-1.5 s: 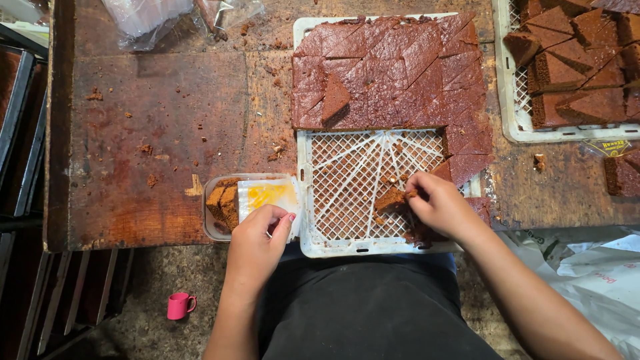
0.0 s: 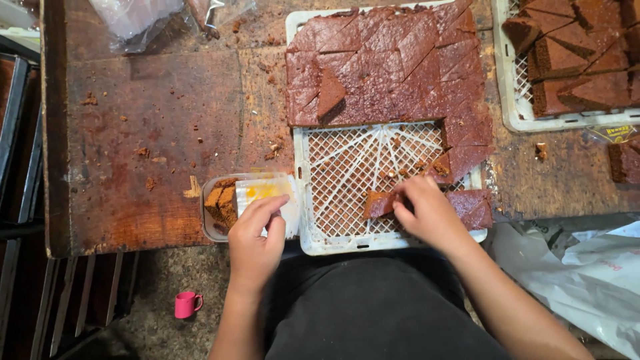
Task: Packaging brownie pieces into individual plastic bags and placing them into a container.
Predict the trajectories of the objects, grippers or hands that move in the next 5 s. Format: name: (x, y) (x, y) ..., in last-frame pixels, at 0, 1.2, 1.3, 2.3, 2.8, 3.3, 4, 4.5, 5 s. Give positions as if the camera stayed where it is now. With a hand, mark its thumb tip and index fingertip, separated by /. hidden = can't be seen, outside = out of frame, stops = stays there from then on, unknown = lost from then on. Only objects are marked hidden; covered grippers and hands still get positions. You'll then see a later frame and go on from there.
triangular brownie piece: (380, 204) (386, 187) (359, 211) hidden hidden hidden hidden hidden hidden
triangular brownie piece: (440, 168) (440, 168) (440, 168) (423, 180) (379, 195) (370, 205) (370, 205) (379, 207) hidden
triangular brownie piece: (466, 160) (466, 160) (466, 160) (466, 160) (466, 160) (466, 160) (466, 160) (466, 160) (411, 199)
left hand: (274, 213)/(288, 198) (292, 225)/(307, 197) (310, 232)/(324, 200) (293, 217)/(296, 212) (290, 221)/(295, 215) (283, 222)/(288, 218) (293, 227)/(299, 222) (368, 206)/(370, 196) (343, 238)/(346, 222)
right hand: (396, 209)/(395, 194) (384, 200)/(377, 177) (374, 221)/(364, 202) (419, 192)/(411, 174) (393, 208)/(387, 191) (381, 211)/(379, 198) (384, 211)/(387, 203) (378, 211)/(378, 201) (409, 209)/(423, 204)

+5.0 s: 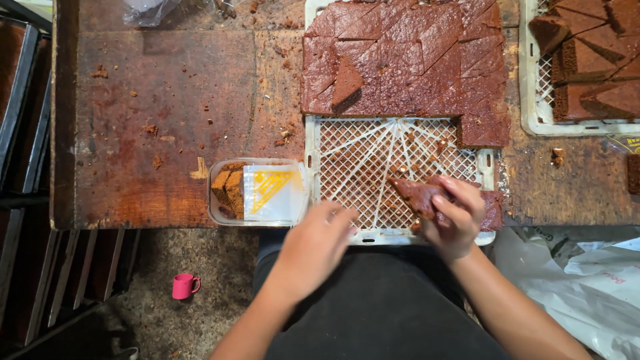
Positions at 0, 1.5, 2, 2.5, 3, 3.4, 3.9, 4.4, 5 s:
triangular brownie piece: hidden (436, 202) (366, 218) hidden hidden hidden hidden hidden hidden
triangular brownie piece: hidden hidden (478, 209) (478, 209) (465, 207) (515, 194) (401, 204) hidden hidden
small clear plastic bag: hidden (276, 189) (291, 188) (413, 254) hidden hidden hidden hidden hidden
small clear plastic bag: hidden hidden hidden hidden (276, 184) (278, 189) (296, 193) (404, 114) hidden
left hand: (349, 230)/(353, 214) (303, 214)/(298, 210) (320, 220)/(336, 182) (356, 246)/(373, 235) (307, 186)/(280, 198) (289, 193)/(291, 191) (303, 224)/(319, 181) (317, 237)/(359, 215) (350, 269)/(398, 283)
right hand: (418, 206)/(433, 201) (424, 226)/(419, 190) (406, 239)/(382, 224) (437, 241)/(401, 239) (450, 219)/(456, 186) (514, 206)/(528, 189) (434, 225)/(442, 215) (448, 222)/(419, 174) (348, 319)/(365, 296)

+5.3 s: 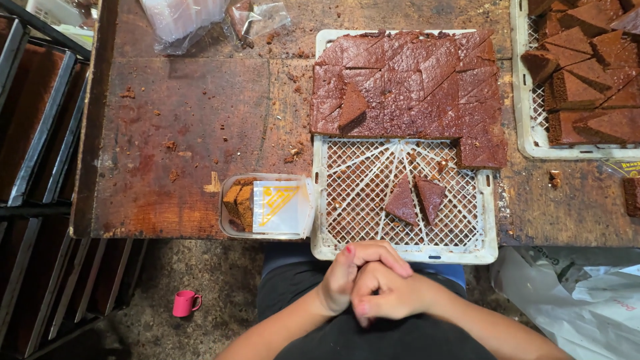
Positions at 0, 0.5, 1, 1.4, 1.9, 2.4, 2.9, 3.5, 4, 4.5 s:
left hand: (346, 247)/(403, 276) (362, 255)/(373, 228) (437, 336)/(450, 303) (437, 334)/(454, 285) (426, 328)/(429, 288) (434, 323)/(440, 286) (386, 271)/(425, 253) (387, 304)/(390, 288) (386, 285)/(383, 285) (397, 320)/(425, 281)
right hand: (352, 311)/(363, 323) (403, 257)/(374, 275) (454, 207)/(393, 249) (439, 207)/(399, 264) (421, 237)/(383, 297) (455, 214)/(395, 247) (386, 304)/(350, 265) (384, 275)/(349, 263) (382, 271)/(351, 249) (392, 290)/(416, 345)

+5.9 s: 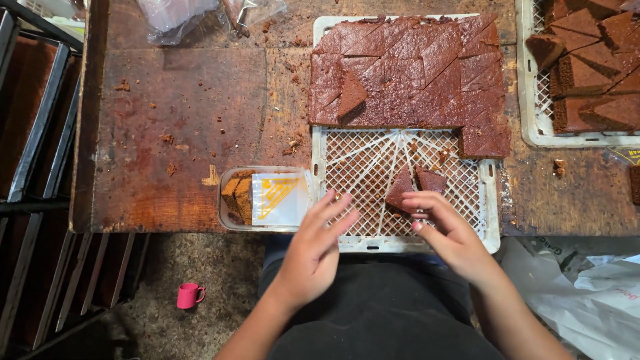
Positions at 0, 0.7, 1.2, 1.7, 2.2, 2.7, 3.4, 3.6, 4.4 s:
triangular brownie piece: (400, 190) (399, 190) (400, 184) (400, 184) (400, 184) (400, 184) (387, 195) (342, 205) (380, 195)
triangular brownie piece: (431, 182) (431, 182) (431, 182) (431, 182) (458, 182) (360, 228) hidden hidden hidden
left hand: (330, 237)/(356, 214) (287, 209)/(283, 203) (379, 248)/(386, 222) (401, 256)/(408, 242) (304, 215)/(293, 211) (340, 227)/(361, 197) (284, 208)/(291, 202) (292, 203)/(309, 188) (280, 207)/(288, 193)
right hand: (415, 223)/(401, 207) (398, 205)/(403, 179) (339, 356)/(307, 301) (348, 287)/(332, 258) (465, 193)/(456, 171) (369, 237)/(355, 226) (385, 206)/(392, 184) (365, 223)/(353, 207) (396, 209)/(392, 187)

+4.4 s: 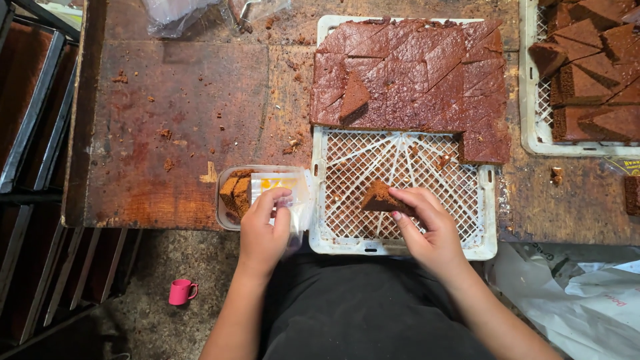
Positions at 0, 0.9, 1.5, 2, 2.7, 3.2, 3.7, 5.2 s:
triangular brownie piece: (382, 199) (387, 194) (366, 196) hidden hidden hidden hidden hidden
triangular brownie piece: (484, 152) (484, 152) (484, 152) (483, 129) (350, 215) hidden hidden hidden
triangular brownie piece: hidden hidden hidden hidden (406, 199) (395, 198) (353, 209) hidden
small clear plastic bag: (285, 208) (282, 202) (373, 205) hidden hidden hidden hidden hidden
left hand: (280, 207)/(288, 193) (279, 190)/(293, 185) (382, 263)/(408, 246) (301, 213)/(303, 212) (336, 223)/(352, 184) (305, 218)/(305, 218) (312, 202)/(314, 191) (288, 216)/(285, 216)
right hand: (397, 212)/(393, 191) (396, 199)/(397, 181) (385, 210)/(384, 188) (486, 156)/(479, 132) (373, 242)/(345, 213) (410, 205)/(405, 154) (376, 227)/(367, 213) (386, 271)/(402, 279)

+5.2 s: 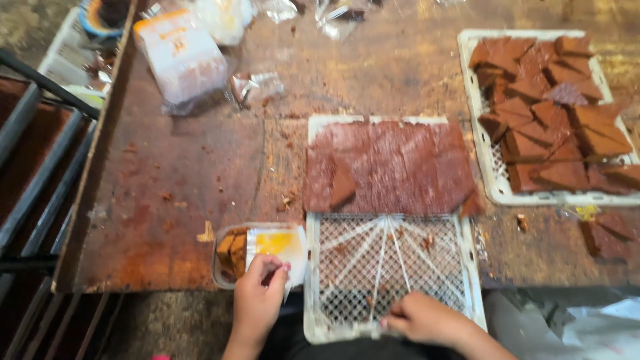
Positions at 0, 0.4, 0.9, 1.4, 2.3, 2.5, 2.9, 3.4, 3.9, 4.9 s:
triangular brownie piece: (342, 183) (337, 185) (354, 226) (349, 258) (350, 291) (347, 285) hidden hidden hidden hidden
triangular brownie piece: hidden hidden (349, 243) hidden hidden hidden (343, 286) (354, 292) (365, 299) (379, 278)
small clear plastic bag: (277, 253) (274, 253) (276, 254) (276, 255) (351, 272) (368, 277) hidden hidden hidden hidden
small clear plastic bag: hidden hidden hidden hidden (275, 255) (275, 255) (275, 254) (274, 252) (275, 252) (374, 281)
left hand: (284, 270)/(281, 270) (278, 278)/(291, 254) (286, 271)/(303, 250) (288, 279)/(305, 263) (339, 283)/(353, 248) (353, 297)/(370, 285) (302, 267)/(296, 260) (302, 266)/(300, 264) (299, 270)/(299, 269) (335, 294)/(354, 280)
right hand: (381, 322)/(398, 331) (329, 192)/(345, 181) (374, 239)/(373, 238) (367, 252)/(363, 237) (363, 291)/(348, 273) (389, 277)/(355, 261) (343, 298)/(341, 283) (349, 292)/(357, 285) (362, 261)/(375, 270) (394, 277)/(363, 255)

